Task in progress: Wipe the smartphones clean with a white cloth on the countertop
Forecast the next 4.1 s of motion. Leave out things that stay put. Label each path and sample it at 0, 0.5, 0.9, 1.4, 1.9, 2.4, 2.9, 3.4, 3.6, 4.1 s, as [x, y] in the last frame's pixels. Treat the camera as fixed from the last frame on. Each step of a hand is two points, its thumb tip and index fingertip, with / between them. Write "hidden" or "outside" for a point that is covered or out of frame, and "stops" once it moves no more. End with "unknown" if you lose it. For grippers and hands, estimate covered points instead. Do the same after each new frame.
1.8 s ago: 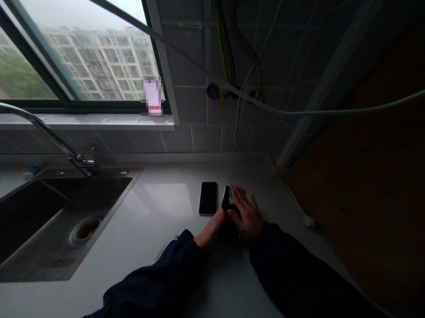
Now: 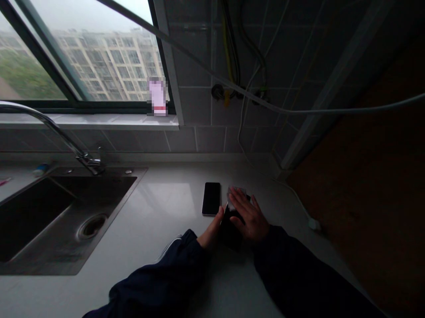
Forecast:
black smartphone: [234, 221] [224, 213] [230, 212] [234, 218] [231, 213] [232, 220] [231, 216] [219, 208] [222, 207] [228, 212]
white cloth: [234, 198] [221, 227] [233, 207] [227, 211] [222, 217] [234, 200] [238, 198] [223, 221] [225, 218] [230, 205]
left hand: [225, 204]/[238, 198] [207, 198]/[228, 200] [211, 199]/[230, 200] [221, 201]/[239, 205] [213, 201]/[234, 208] [217, 200]/[234, 199] [215, 199]/[232, 198] [203, 197]/[224, 199] [203, 197]/[227, 200] [211, 199]/[233, 203]
right hand: [229, 219]/[229, 194] [223, 256]/[213, 237] [235, 218]/[227, 214] [225, 230]/[220, 208] [222, 236]/[214, 222] [231, 214]/[228, 197] [232, 210]/[230, 194] [225, 241]/[217, 232] [230, 234]/[221, 229] [226, 224]/[222, 204]

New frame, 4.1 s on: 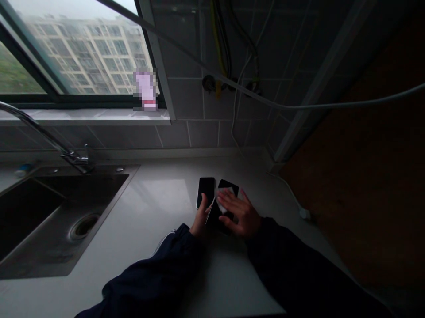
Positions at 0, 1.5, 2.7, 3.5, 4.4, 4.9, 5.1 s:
black smartphone: [222, 206] [223, 202] [232, 196] stops
white cloth: [224, 199] hidden [244, 205] [243, 196] hidden hidden [231, 222]
left hand: [206, 194]/[228, 196] [214, 194]/[223, 196] [232, 215]/[224, 226] [225, 222]/[231, 231] [242, 247]/[251, 217] [214, 201]/[210, 187] [218, 204]/[200, 182]

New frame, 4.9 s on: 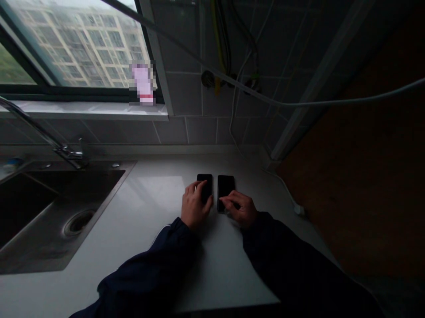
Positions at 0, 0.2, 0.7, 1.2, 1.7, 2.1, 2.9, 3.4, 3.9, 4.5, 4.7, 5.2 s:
white-edged smartphone: [204, 190] [204, 190] [202, 187] [201, 186] [218, 189] [226, 197] [222, 203] [214, 198] [210, 193] [207, 190] [208, 191] [215, 197]
white cloth: hidden [228, 217] [226, 222] [224, 222] [233, 215] [237, 216] [239, 209] [234, 204] [229, 200] [224, 195] [225, 194] [236, 184]
left hand: [212, 197]/[208, 183] [215, 200]/[198, 179] [204, 197]/[190, 175] [203, 195]/[190, 176] [218, 200]/[204, 186] [221, 201]/[210, 190] [210, 192]/[223, 189] [202, 188]/[217, 184] [197, 187]/[211, 180] [193, 185]/[207, 178] [194, 185]/[208, 178] [204, 189]/[218, 183]
right hand: [224, 201]/[219, 201] [220, 202]/[216, 195] [217, 205]/[213, 196] [215, 207]/[210, 201] [225, 192]/[219, 195] [229, 189]/[226, 189] [234, 185]/[231, 191] [234, 186]/[232, 184] [224, 202]/[225, 194] [225, 201]/[228, 200] [228, 198]/[228, 195] [242, 183]/[247, 179]

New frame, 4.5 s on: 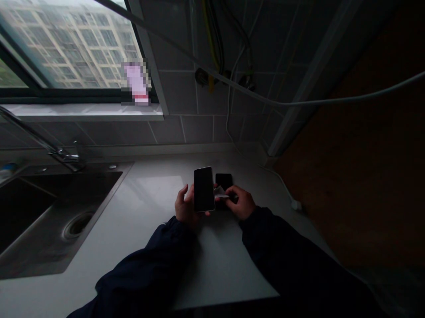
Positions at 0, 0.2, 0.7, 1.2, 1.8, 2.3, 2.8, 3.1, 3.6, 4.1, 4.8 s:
white-edged smartphone: [204, 189] [205, 190] [212, 196] [217, 201] [214, 206] [213, 204] [214, 203] [213, 198] stops
white cloth: [221, 193] [222, 192] [233, 181] [224, 183] [213, 199] [213, 197] [214, 196] [221, 186] [227, 181] [211, 206] [211, 203]
left hand: [190, 184]/[204, 176] [191, 184]/[205, 176] [201, 188]/[215, 181] [205, 189]/[222, 185] [203, 189]/[221, 187] [200, 187]/[218, 185] [195, 186]/[216, 184] [196, 185]/[215, 182] [195, 185]/[217, 183] [192, 185]/[212, 183] [194, 185]/[212, 185]
right hand: [223, 199]/[226, 198] [226, 196]/[225, 193] [239, 180]/[244, 177] [222, 201]/[218, 188] [213, 218]/[208, 194] [210, 220]/[208, 193] [210, 215]/[207, 192] [219, 202]/[216, 183] [221, 200]/[217, 183] [210, 231]/[202, 215] [210, 231]/[202, 213]

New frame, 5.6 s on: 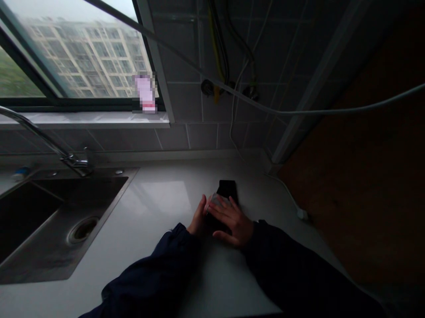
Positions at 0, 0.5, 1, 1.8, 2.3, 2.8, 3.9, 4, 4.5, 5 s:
white-edged smartphone: [215, 215] [217, 208] [223, 213] [223, 213] [220, 207] hidden [226, 220] [227, 223] [223, 223] [223, 219]
white cloth: [215, 204] [218, 205] [227, 191] [227, 192] [216, 207] [225, 194] [234, 198] [234, 199] [230, 197] [222, 202]
left hand: [207, 193]/[223, 193] [204, 192]/[219, 190] [216, 201]/[223, 192] [215, 201]/[223, 192] [201, 193]/[223, 194] unknown
right hand: [213, 236]/[208, 208] [217, 226]/[209, 211] [221, 212]/[220, 191] [221, 213]/[219, 192] [212, 238]/[205, 213] [223, 214]/[217, 197] [234, 194]/[230, 189] [233, 195]/[228, 191] [231, 201]/[225, 198] [222, 215]/[217, 203]

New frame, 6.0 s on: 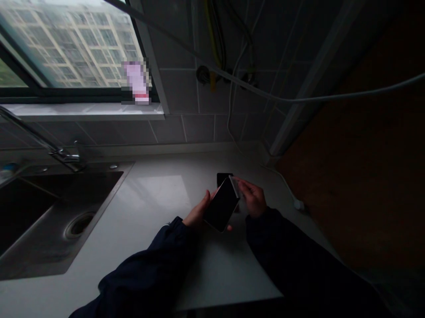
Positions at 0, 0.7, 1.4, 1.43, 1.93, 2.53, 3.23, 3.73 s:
white-edged smartphone: [222, 204] [214, 195] [212, 194] [212, 194] [211, 193] [216, 192] [206, 184] [206, 187]
white cloth: [235, 186] [222, 189] [215, 194] [217, 192] [218, 193] [219, 195] [216, 202] [218, 197]
left hand: [212, 190]/[228, 186] [207, 189]/[216, 187] [205, 190]/[213, 187] [205, 189]/[215, 189] [204, 189]/[217, 192] [207, 188]/[217, 183] [211, 192]/[212, 186] [202, 186]/[214, 186]
right hand: [238, 182]/[232, 178] [228, 198]/[224, 180] [218, 216]/[219, 186] [219, 213]/[221, 184] [220, 212]/[219, 185] [222, 203]/[215, 188] [221, 210]/[213, 199] [223, 203]/[216, 191]

